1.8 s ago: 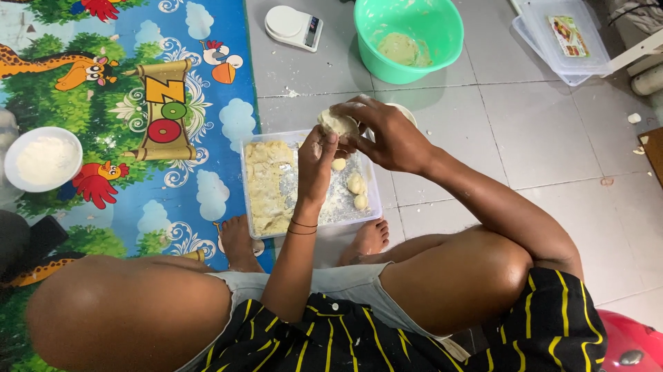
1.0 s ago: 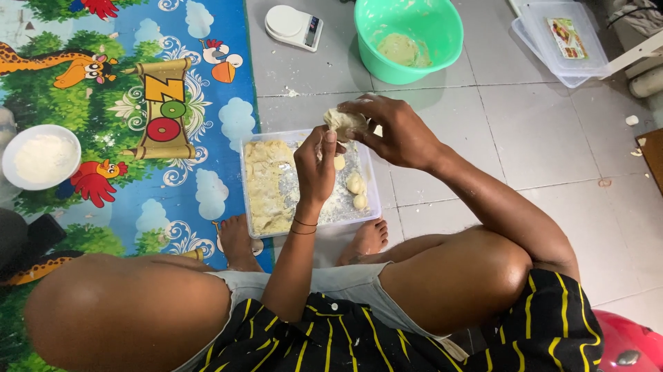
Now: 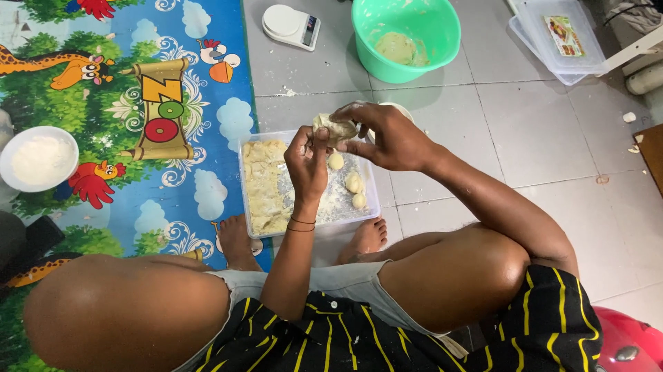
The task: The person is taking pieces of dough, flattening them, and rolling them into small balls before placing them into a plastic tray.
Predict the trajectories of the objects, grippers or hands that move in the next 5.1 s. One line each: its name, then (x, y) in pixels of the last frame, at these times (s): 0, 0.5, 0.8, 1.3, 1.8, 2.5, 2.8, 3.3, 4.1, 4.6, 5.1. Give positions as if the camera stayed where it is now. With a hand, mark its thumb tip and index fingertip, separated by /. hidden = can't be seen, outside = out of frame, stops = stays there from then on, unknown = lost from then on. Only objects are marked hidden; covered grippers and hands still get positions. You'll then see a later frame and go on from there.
flattened piece of pale dough: (335, 128) (344, 116) (324, 159) (310, 152) (337, 114) (327, 129) (328, 128) (327, 132) (337, 128) stops
left hand: (325, 130)/(330, 143) (328, 130)/(328, 104) (302, 124)/(319, 141) (270, 129)/(303, 130) (296, 131)/(323, 103) (327, 128)/(324, 133) (325, 126)/(324, 135) (331, 131)/(330, 131) (334, 134)/(331, 128) (321, 132)/(325, 133) (328, 130)/(322, 122)
right hand: (344, 148)/(340, 122) (355, 121)/(348, 93) (345, 133)/(338, 102) (330, 155)/(320, 130) (349, 130)/(343, 95) (339, 146)/(332, 115) (340, 147)/(339, 117) (343, 135)/(337, 118) (352, 130)/(343, 117) (347, 131)/(342, 114) (346, 130)/(341, 115)

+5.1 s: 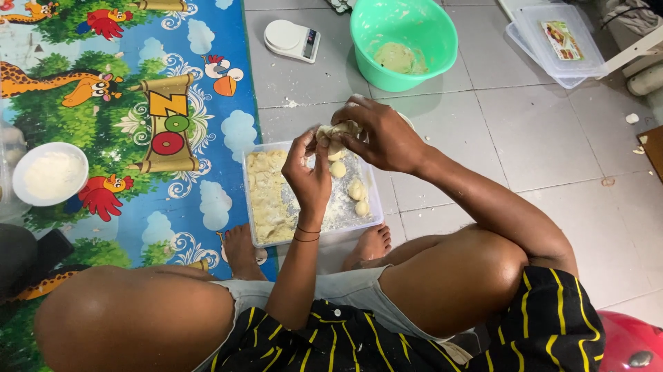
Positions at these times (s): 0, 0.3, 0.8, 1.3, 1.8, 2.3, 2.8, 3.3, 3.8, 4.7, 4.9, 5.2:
flattened piece of pale dough: (337, 133) (337, 136) (341, 136) (341, 124) (319, 163) (316, 148) (336, 125) (359, 128) (343, 113) (313, 169) (326, 141) (332, 128)
left hand: (326, 137)/(321, 130) (329, 138)/(326, 133) (327, 143)/(312, 124) (331, 147)/(332, 118) (287, 136)/(306, 141) (284, 134)/(305, 138) (286, 137)/(314, 121) (291, 136)/(315, 115) (310, 135)/(330, 120) (287, 137)/(311, 154) (287, 141)/(323, 128) (307, 140)/(325, 119)
right hand: (344, 137)/(338, 122) (345, 139)/(340, 130) (344, 129)/(341, 118) (346, 122)/(344, 108) (333, 160)/(315, 132) (325, 152)/(315, 131) (338, 122)/(332, 116) (351, 100)/(354, 128) (347, 109)/(334, 92) (325, 170)/(312, 143) (333, 164)/(320, 121) (338, 149)/(325, 108)

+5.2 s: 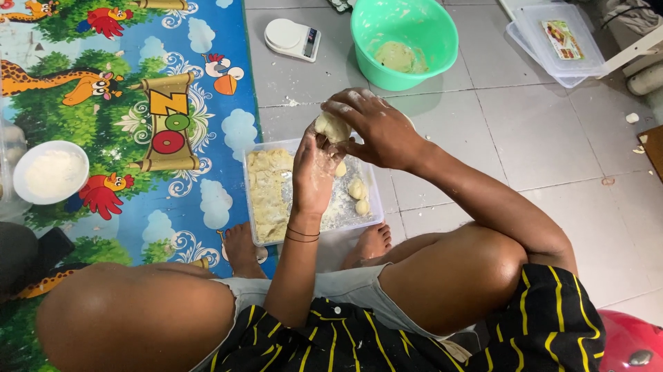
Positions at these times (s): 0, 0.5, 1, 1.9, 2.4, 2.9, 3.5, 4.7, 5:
flattened piece of pale dough: (333, 126) (330, 130) (330, 131) (337, 129) (330, 137) (321, 140) (331, 135) (325, 141) (329, 132)
left hand: (307, 137)/(326, 116) (319, 142)/(315, 118) (336, 145)/(322, 116) (336, 147)/(323, 117) (329, 145)/(337, 140) (314, 141)/(323, 142) (327, 141)/(326, 134) (320, 142)/(320, 140) (323, 138)/(321, 116)
right hand: (338, 147)/(326, 105) (330, 142)/(326, 119) (329, 142)/(325, 114) (342, 143)/(342, 122) (342, 146)/(333, 127) (333, 161)/(321, 118) (339, 144)/(331, 121) (332, 154)/(333, 127) (336, 144)/(344, 140)

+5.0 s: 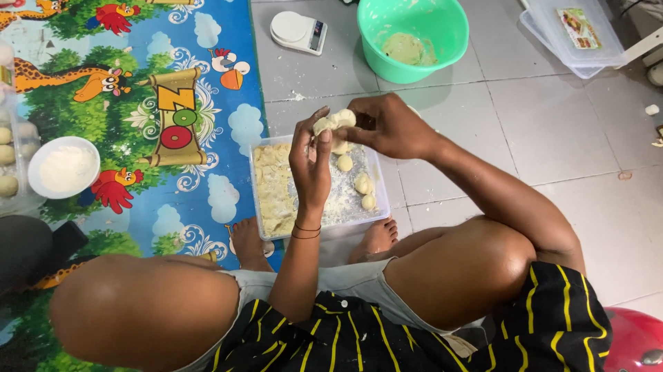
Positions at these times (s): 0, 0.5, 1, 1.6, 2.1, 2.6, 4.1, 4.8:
flattened piece of pale dough: (335, 124) (354, 145) (368, 137) (356, 143) (361, 125) (357, 128) (370, 124) (370, 117)
left hand: (327, 130)/(326, 108) (347, 139)/(348, 148) (366, 147)/(363, 133) (364, 147)/(354, 158) (352, 148)/(352, 147) (340, 148)/(342, 129) (346, 144)/(346, 138) (342, 140)/(350, 135)
right hand: (342, 136)/(349, 132) (371, 154)/(383, 144) (378, 139)/(380, 134) (364, 145)/(357, 126) (377, 123)/(374, 100) (373, 117)/(376, 112) (373, 123)/(378, 111) (365, 127)/(367, 104)

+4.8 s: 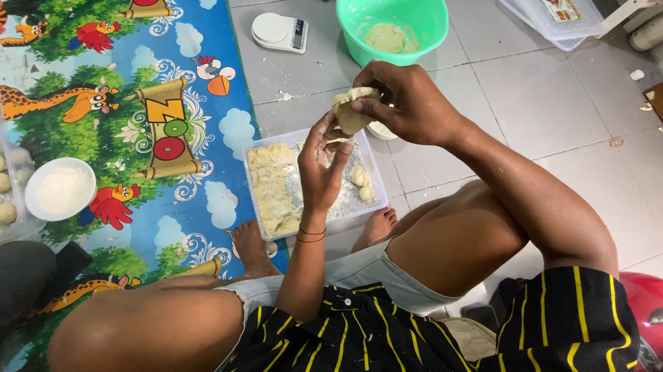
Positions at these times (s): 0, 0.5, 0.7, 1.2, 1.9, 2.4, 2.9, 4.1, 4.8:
flattened piece of pale dough: (354, 110) (342, 122) (337, 124) (342, 125) (330, 127) (340, 130) (351, 135) (324, 151) (325, 125)
left hand: (329, 136)/(336, 130) (324, 134)/(333, 131) (323, 131)/(333, 129) (319, 137)/(336, 110) (326, 138)/(339, 138) (351, 144)/(332, 111) (354, 145)/(356, 154) (310, 128)/(331, 142) (326, 125)/(325, 110)
right hand: (350, 121)/(349, 97) (343, 132)/(333, 93) (343, 144)/(329, 100) (356, 122)/(346, 107) (347, 140)/(341, 111) (357, 127)/(362, 119) (348, 123)/(372, 128) (350, 126)/(349, 92) (353, 126)/(351, 92)

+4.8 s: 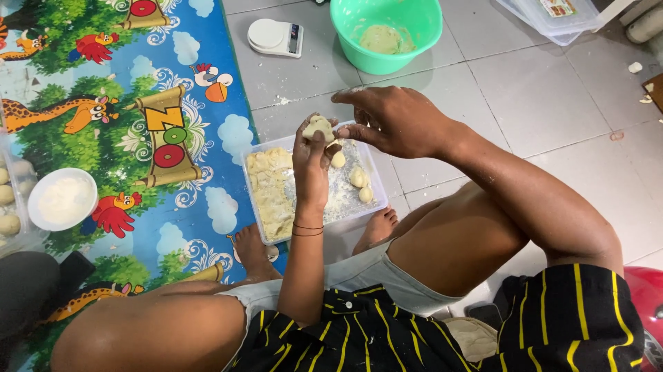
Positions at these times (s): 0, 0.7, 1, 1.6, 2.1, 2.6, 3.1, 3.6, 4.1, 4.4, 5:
flattened piece of pale dough: (318, 130) (312, 131) (307, 129) (339, 134) (361, 101) (348, 111) (338, 131) (338, 131) (336, 131) (334, 131) (340, 122)
left hand: (318, 130)/(318, 115) (310, 132)/(313, 116) (305, 133)/(306, 111) (349, 145)/(317, 107) (333, 139)/(332, 134) (343, 135)/(338, 128) (343, 139)/(334, 122) (328, 142)/(330, 124) (350, 145)/(333, 121) (339, 141)/(335, 127) (347, 146)/(333, 116)
right hand: (343, 131)/(341, 97) (344, 132)/(343, 102) (345, 132)/(345, 104) (338, 141)/(331, 132) (361, 77)/(353, 97) (350, 113)/(343, 102) (343, 138)/(341, 124) (339, 137)/(340, 134) (338, 131)/(337, 113) (344, 132)/(333, 117) (350, 116)/(345, 106)

